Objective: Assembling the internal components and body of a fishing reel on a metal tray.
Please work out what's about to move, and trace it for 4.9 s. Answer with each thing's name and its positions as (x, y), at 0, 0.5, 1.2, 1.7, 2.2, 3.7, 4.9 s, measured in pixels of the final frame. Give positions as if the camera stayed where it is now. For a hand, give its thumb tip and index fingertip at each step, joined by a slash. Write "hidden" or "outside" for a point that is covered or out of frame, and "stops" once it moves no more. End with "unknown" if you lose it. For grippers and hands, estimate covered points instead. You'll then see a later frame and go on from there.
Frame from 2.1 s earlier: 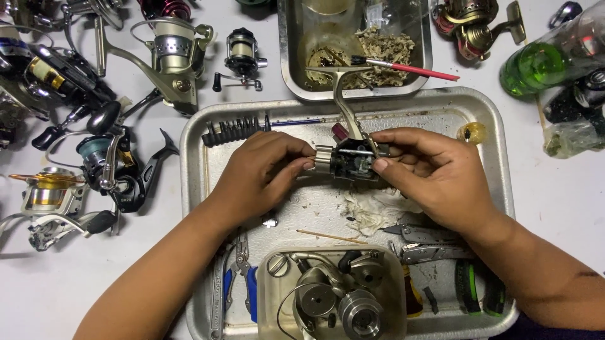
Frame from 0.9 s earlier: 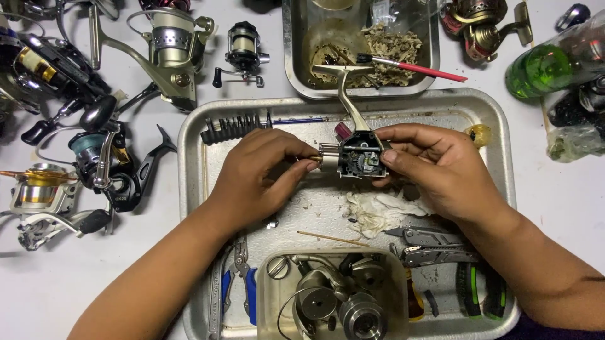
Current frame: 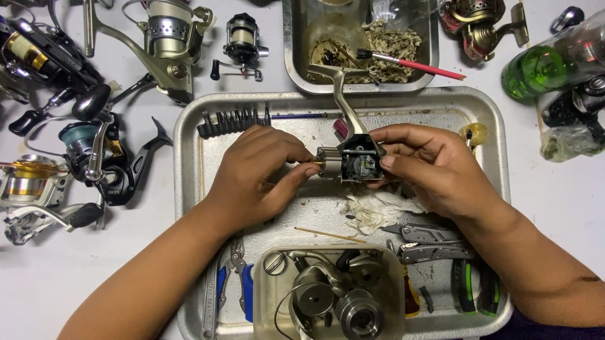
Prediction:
open fishing reel body with silver foot: (356, 156) (348, 167) (351, 171) (350, 171) (356, 179) (347, 162) (346, 163)
small gray slider block: (365, 166) (356, 175) (358, 179) (357, 180) (364, 187) (356, 171) (354, 171)
left hand: (318, 168)/(311, 163) (333, 213)/(338, 150) (335, 214)/(336, 159) (335, 214)/(332, 159) (339, 226)/(341, 178) (329, 202)/(330, 129) (329, 201)/(332, 147)
right hand: (383, 163)/(368, 139) (376, 179)/(360, 152) (378, 171)/(362, 159) (379, 169)/(368, 160) (381, 160)/(378, 170) (379, 166)/(375, 156) (374, 171)/(379, 153)

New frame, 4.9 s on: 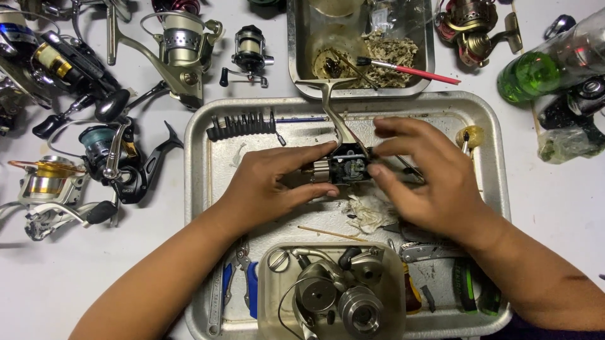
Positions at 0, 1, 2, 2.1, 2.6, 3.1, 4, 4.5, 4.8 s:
open fishing reel body with silver foot: (347, 162) (346, 165) (351, 173) (352, 171) (345, 163) (345, 162) (341, 149) (338, 143) (337, 142)
small gray slider block: (354, 169) hidden hidden hidden hidden hidden (387, 148) (391, 151) (392, 150)
left hand: (332, 199)/(333, 146) (336, 205)/(337, 152) (336, 212)/(346, 165) (336, 211)/(346, 164) (329, 197)/(335, 147) (330, 196)/(335, 146) (324, 177)/(326, 135) (323, 174)/(319, 127) (323, 174)/(317, 124)
right hand: (374, 169)/(379, 152) (368, 177)/(366, 167) (367, 204)/(364, 185) (367, 199)/(363, 182) (363, 181)/(372, 169) (368, 178)/(367, 165) (390, 157)/(391, 138) (395, 161)/(404, 137) (396, 162)/(406, 144)

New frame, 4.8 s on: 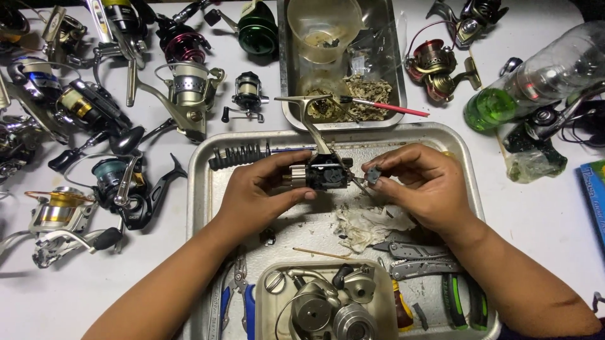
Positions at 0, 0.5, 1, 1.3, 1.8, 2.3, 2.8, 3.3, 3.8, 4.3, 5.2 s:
open fishing reel body with silver foot: (324, 169) (321, 166) (332, 163) (331, 161) (324, 168) (331, 163) (332, 165) (333, 165) (334, 160) (330, 157) (329, 158)
small gray slider block: (372, 175) (366, 175) (371, 175) (370, 177) (361, 183) (369, 166) (374, 160) (374, 161) (374, 161) (382, 157) (391, 148)
left hand: (313, 197)/(307, 154) (314, 188)/(305, 143) (338, 188)/(325, 141) (341, 182)/(324, 139) (332, 186)/(322, 153) (347, 196)/(321, 130) (343, 196)/(314, 133) (343, 195)/(318, 140) (337, 193)/(322, 142) (332, 189)/(315, 143) (330, 186)/(316, 144)
right hand: (376, 185)/(384, 169) (371, 181)/(372, 167) (378, 182)/(377, 166) (377, 184)/(377, 166) (367, 188)/(367, 174) (374, 173)/(373, 157) (384, 168)/(379, 153) (383, 168)/(378, 153) (383, 167)/(378, 154) (391, 162)/(387, 150) (398, 154)/(389, 139)

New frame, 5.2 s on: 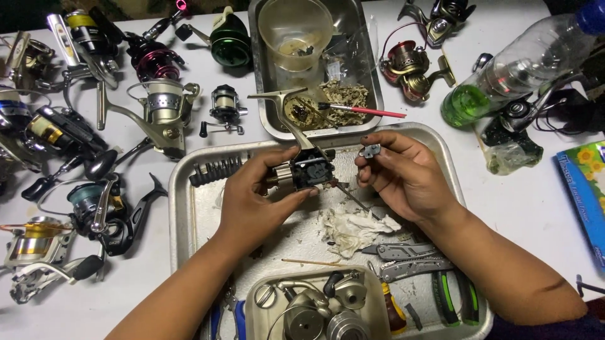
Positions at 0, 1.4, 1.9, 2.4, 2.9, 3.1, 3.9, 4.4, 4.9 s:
open fishing reel body with silver foot: (309, 166) (303, 160) (308, 166) (314, 174) (314, 174) (314, 174) (280, 161) (252, 205) (252, 206)
small gray slider block: (371, 151) (357, 155) (362, 153) (364, 155) (363, 155) (363, 155) (352, 164) (322, 192) (295, 217)
left hand: (312, 194)/(295, 153) (304, 186)/(284, 140) (308, 193)/(291, 147) (314, 202)/(302, 156) (315, 200)/(301, 155) (313, 200)/(301, 155) (287, 190)/(260, 144) (258, 233)/(238, 192) (257, 235)/(238, 194)
right hand: (378, 157)/(367, 142) (370, 163)/(357, 145) (373, 162)/(357, 148) (372, 162)/(358, 147) (372, 162)/(358, 146) (373, 162)/(358, 145) (355, 173)/(352, 157) (303, 221)/(294, 212) (306, 216)/(294, 204)

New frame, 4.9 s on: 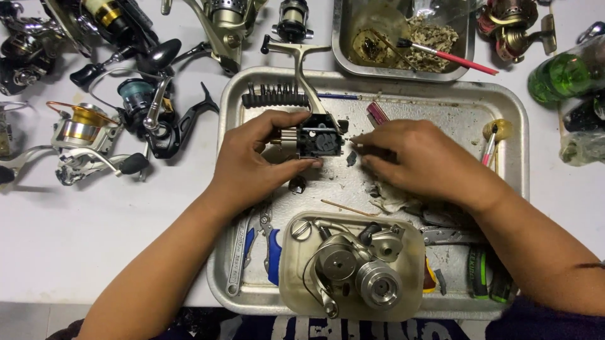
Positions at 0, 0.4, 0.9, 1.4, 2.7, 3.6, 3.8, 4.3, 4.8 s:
open fishing reel body with silver foot: (318, 134) (335, 123) (366, 128) (365, 131) (369, 147) (364, 131) (364, 130) (362, 127) (364, 131)
left hand: (317, 166)/(306, 117) (334, 158)/(324, 105) (369, 161)/(358, 110) (366, 161)/(354, 117) (360, 179)/(355, 142) (358, 159)/(348, 120) (360, 159)/(350, 119) (361, 155)/(344, 119) (361, 155)/(356, 114)
right hand: (362, 161)/(351, 146) (405, 129)/(401, 107) (391, 153)/(396, 134) (384, 144)/(387, 135) (372, 179)/(376, 163) (380, 161)/(398, 123) (380, 158)/(394, 123) (380, 152)/(388, 118) (391, 150)/(396, 106)

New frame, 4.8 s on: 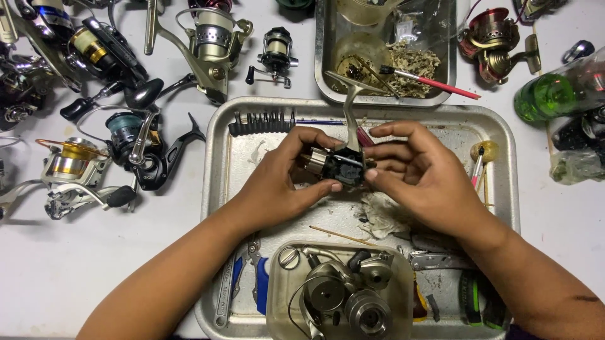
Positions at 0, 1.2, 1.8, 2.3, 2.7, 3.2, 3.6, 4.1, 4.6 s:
open fishing reel body with silver foot: (343, 162) (343, 167) (341, 166) (343, 165) (328, 140) (315, 126) (317, 128) (321, 130) (336, 143)
crumpled stained white tissue: (385, 216) (385, 216) (385, 216) (385, 216) (381, 212) (409, 221) (434, 245) (432, 259) (432, 259)
left hand: (340, 188)/(333, 147) (345, 195)/(339, 160) (338, 186)/(336, 159) (341, 176)/(325, 131) (320, 150)/(324, 134) (307, 137)/(294, 110) (311, 138)/(296, 109) (312, 146)/(300, 113) (316, 161)/(313, 125)
right hand: (370, 181)/(375, 137) (357, 183)/(361, 148) (354, 182)/(359, 151) (364, 176)/(373, 136) (394, 212)/(385, 188) (421, 226)/(424, 219) (445, 263)/(434, 250) (455, 233)/(438, 230) (401, 186)/(394, 160)

